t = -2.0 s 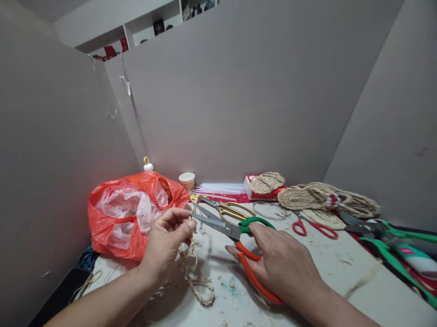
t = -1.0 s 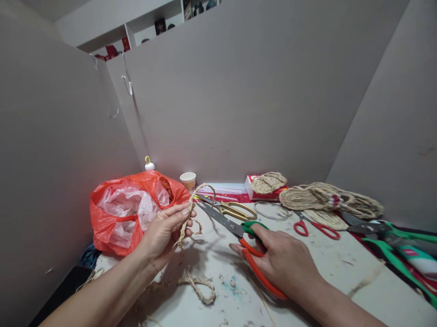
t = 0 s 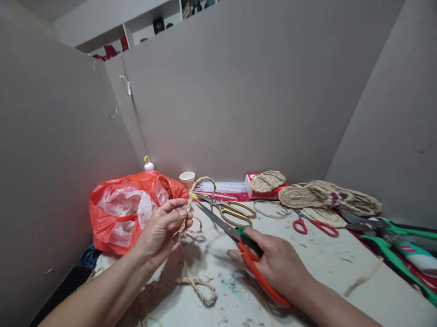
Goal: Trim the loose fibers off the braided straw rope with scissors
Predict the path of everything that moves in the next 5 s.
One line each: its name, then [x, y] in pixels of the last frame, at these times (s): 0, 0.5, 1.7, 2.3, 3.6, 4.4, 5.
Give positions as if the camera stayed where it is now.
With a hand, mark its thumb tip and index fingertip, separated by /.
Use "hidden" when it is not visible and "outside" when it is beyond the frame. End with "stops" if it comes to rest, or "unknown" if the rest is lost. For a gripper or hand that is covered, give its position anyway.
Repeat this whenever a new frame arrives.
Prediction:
large scissors with orange and green handles: [240, 238] [263, 231] [282, 212] [238, 240] [241, 238] [249, 229] [240, 232]
braided straw rope: [183, 229] [228, 253] [235, 261] [185, 229] [188, 226] [185, 233] [163, 218]
left hand: [188, 212]/[184, 204] [229, 263]/[222, 251] [232, 271]/[237, 267] [191, 216]/[192, 209] [192, 215]/[190, 208] [192, 215]/[193, 213] [158, 192]/[164, 190]
right hand: [233, 250]/[251, 252] [232, 246]/[240, 240] [249, 226]/[259, 223] [234, 252]/[248, 246] [237, 249]/[255, 247] [238, 235]/[254, 241] [241, 241]/[248, 240]

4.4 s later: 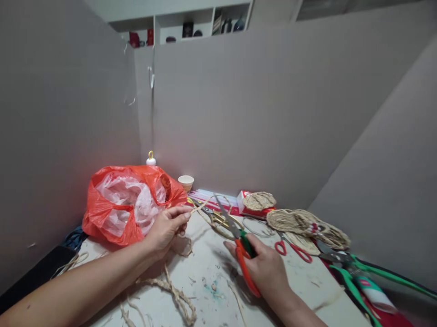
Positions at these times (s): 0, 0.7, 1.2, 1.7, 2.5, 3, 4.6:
large scissors with orange and green handles: [238, 238] [228, 237] [240, 242] [264, 232] [253, 258] [262, 260] [262, 260]
braided straw rope: [182, 231] [162, 213] [154, 233] [158, 237] [148, 263] [176, 266] [202, 249]
left hand: [192, 215]/[191, 214] [162, 187]/[167, 186] [153, 212]/[160, 209] [165, 221]/[163, 220] [163, 236]/[162, 230] [182, 256]/[184, 256] [175, 283]/[178, 273]
right hand: [229, 242]/[241, 249] [230, 248]/[235, 248] [236, 254]/[241, 251] [256, 238]/[260, 236] [257, 260]/[261, 252] [196, 231]/[194, 231] [258, 199]/[249, 193]

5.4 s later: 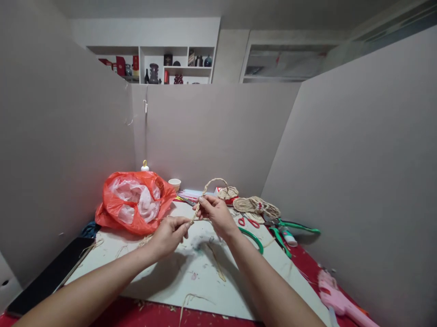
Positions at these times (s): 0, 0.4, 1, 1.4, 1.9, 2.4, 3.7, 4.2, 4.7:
large scissors with orange and green handles: [240, 233] [240, 233] [240, 233] [240, 233] [240, 233] [240, 233] [231, 231] [240, 228] [227, 231]
braided straw rope: [192, 220] [190, 230] [189, 230] [188, 228] [189, 230] [188, 229] [176, 228] stops
left hand: [192, 226]/[194, 233] [192, 235]/[190, 244] [192, 230]/[192, 239] [191, 228]/[193, 235] [191, 230]/[193, 239] [189, 229]/[188, 231] [185, 233]/[185, 227] [183, 234]/[185, 223] [184, 229]/[184, 221]
right hand: [200, 199]/[198, 205] [196, 209]/[193, 215] [191, 216]/[191, 222] [192, 216]/[190, 220] [192, 215]/[190, 223] [192, 217]/[193, 221] [242, 247]/[246, 244] [244, 250]/[249, 249] unknown

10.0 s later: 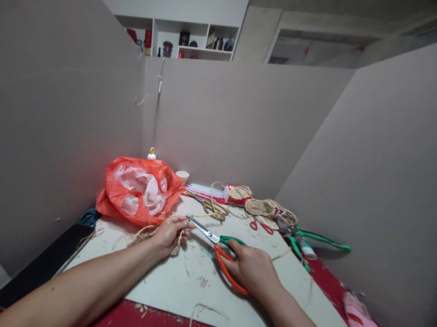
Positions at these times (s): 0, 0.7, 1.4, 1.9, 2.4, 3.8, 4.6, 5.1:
large scissors with orange and green handles: [217, 241] [218, 239] [233, 226] [236, 230] [262, 225] [261, 224] [221, 238] [222, 238]
braided straw rope: [180, 235] [182, 239] [190, 236] [212, 250] [219, 246] [208, 253] [178, 234] [176, 233]
left hand: [189, 223]/[187, 220] [192, 225]/[189, 224] [202, 231]/[202, 226] [211, 255]/[216, 243] unknown
right hand: [220, 250]/[229, 252] [221, 250]/[229, 249] [221, 240]/[227, 247] [218, 244]/[227, 244] [237, 236]/[248, 238] [239, 235]/[242, 234] [222, 249]/[231, 246] [223, 248]/[232, 243]

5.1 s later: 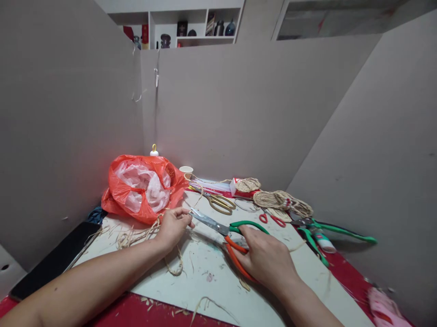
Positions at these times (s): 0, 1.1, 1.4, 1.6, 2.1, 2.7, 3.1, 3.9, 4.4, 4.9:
large scissors with orange and green handles: [227, 233] [224, 234] [223, 235] [223, 236] [243, 224] [260, 225] [258, 227] [248, 228] [231, 229] [230, 229]
braided straw rope: [179, 229] [177, 229] [176, 230] [176, 230] [191, 232] [221, 251] [219, 256] [200, 247] [189, 238] [190, 237]
left hand: [192, 217]/[194, 219] [193, 213]/[193, 217] [193, 213]/[192, 216] [193, 213]/[192, 215] [205, 218]/[208, 220] [229, 251]/[226, 261] [228, 256]/[231, 266] [215, 235]/[217, 227] [201, 218]/[199, 208] [201, 217]/[196, 206]
right hand: [229, 242]/[238, 237] [225, 244]/[234, 242] [226, 245]/[236, 247] [225, 245]/[236, 249] [231, 235]/[239, 240] [236, 235]/[247, 235] [236, 235]/[248, 236] [234, 234]/[244, 241] [229, 240]/[240, 238] [233, 240]/[240, 238]

